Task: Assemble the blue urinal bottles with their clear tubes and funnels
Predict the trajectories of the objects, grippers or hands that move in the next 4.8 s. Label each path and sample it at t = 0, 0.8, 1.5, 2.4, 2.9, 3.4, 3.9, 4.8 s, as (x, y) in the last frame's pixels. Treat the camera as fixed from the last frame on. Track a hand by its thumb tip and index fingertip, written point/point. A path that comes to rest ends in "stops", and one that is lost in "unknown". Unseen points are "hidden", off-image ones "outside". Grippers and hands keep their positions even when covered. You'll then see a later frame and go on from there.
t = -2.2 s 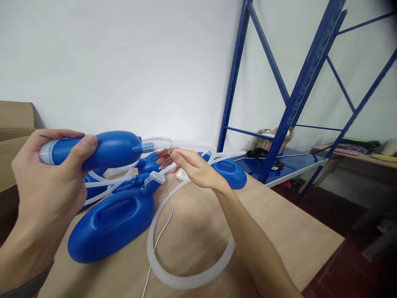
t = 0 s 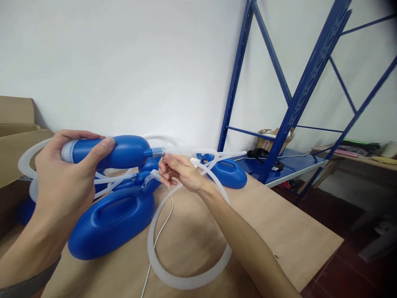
left hand: (115, 140)/(98, 138) (116, 140)/(100, 138) (116, 143)/(100, 140) (116, 142)/(103, 140) (114, 142)/(100, 138) (119, 142)/(105, 142) (114, 141)/(99, 140) (113, 138)/(100, 141)
right hand: (163, 153)/(163, 172) (157, 155)/(169, 172) (151, 160)/(168, 172) (154, 158)/(166, 175) (156, 156)/(155, 147) (159, 157)/(165, 148) (161, 146)/(156, 157) (151, 157)/(153, 165)

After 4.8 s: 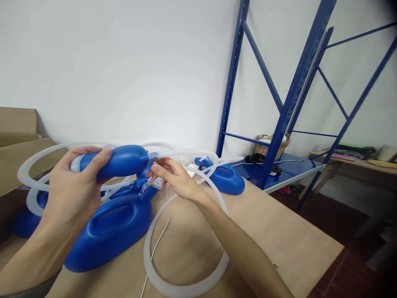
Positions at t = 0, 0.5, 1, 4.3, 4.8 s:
blue funnel with handle: (118, 161) (110, 160) (118, 164) (110, 195) (113, 194)
blue urinal bottle: (112, 232) (112, 232) (112, 232) (112, 232) (106, 249)
clear corrugated tube: (182, 291) (179, 293) (180, 295) (174, 295) (184, 274)
metal spring hose clamp: (154, 159) (157, 157) (162, 164) (124, 205) (132, 197)
left hand: (112, 147)/(99, 150) (105, 146)/(90, 148) (115, 148)/(102, 150) (115, 177)/(119, 174) (112, 180)/(113, 177)
right hand: (148, 164)/(150, 172) (152, 173)/(161, 149) (160, 169)/(154, 158) (184, 161)/(191, 148) unknown

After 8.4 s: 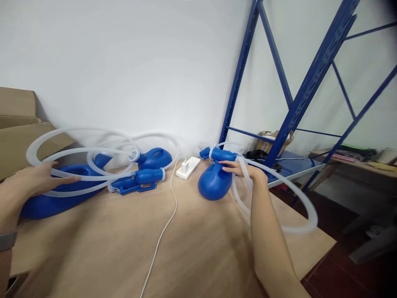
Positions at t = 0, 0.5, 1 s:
clear corrugated tube: (292, 229) (261, 193) (288, 232)
right hand: (222, 168)/(218, 165) (244, 158)/(241, 156) (182, 165)/(176, 152)

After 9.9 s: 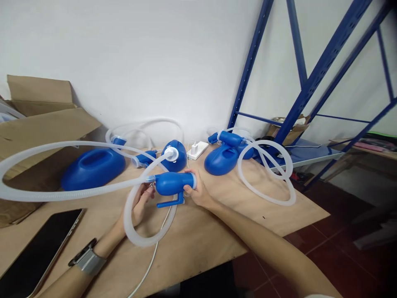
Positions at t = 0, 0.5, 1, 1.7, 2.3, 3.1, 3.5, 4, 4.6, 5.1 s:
clear corrugated tube: (81, 195) (82, 206) (95, 199) (92, 180) (94, 175) (91, 189) (95, 191) (103, 192) (99, 196) (98, 196)
left hand: (150, 187)/(153, 190) (159, 190)/(154, 201) (158, 185)/(152, 201) (156, 183)/(156, 197) (154, 184)/(152, 197) (149, 186)/(147, 203) (153, 189)/(147, 200) (165, 192)/(164, 177) (170, 205)/(154, 196) (172, 204)/(150, 198)
right hand: (182, 185)/(184, 170) (179, 199)/(180, 179) (180, 194)/(180, 175) (185, 180)/(184, 180) (186, 185)/(181, 186) (179, 196)/(177, 189) (186, 181)/(184, 171) (183, 188)/(184, 177) (187, 192)/(184, 177) (187, 193)/(186, 176)

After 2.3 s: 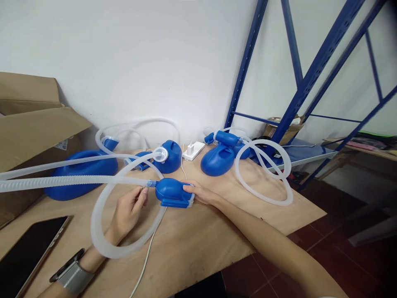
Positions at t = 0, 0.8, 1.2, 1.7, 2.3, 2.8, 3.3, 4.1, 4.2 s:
blue funnel with handle: (172, 191) (167, 194) (174, 184) (171, 188) (173, 194) (173, 193) (174, 190) (174, 186) (181, 178)
clear corrugated tube: (78, 180) (75, 195) (80, 197) (88, 199) (85, 202) (84, 203) (83, 196) (79, 196) (76, 195)
left hand: (147, 188)/(144, 202) (142, 190)/(139, 208) (145, 193)/(139, 206) (158, 196)/(157, 180) (164, 210)/(147, 200) (166, 209)/(143, 203) (151, 198)/(157, 188) (155, 199)/(143, 200) (147, 201)/(155, 201)
right hand: (181, 188)/(176, 189) (174, 200)/(172, 192) (181, 183)/(179, 173) (178, 191)/(180, 180) (182, 196)/(179, 180) (182, 196)/(181, 179) (182, 193)/(182, 180) (187, 185)/(183, 173) (191, 171)/(183, 172)

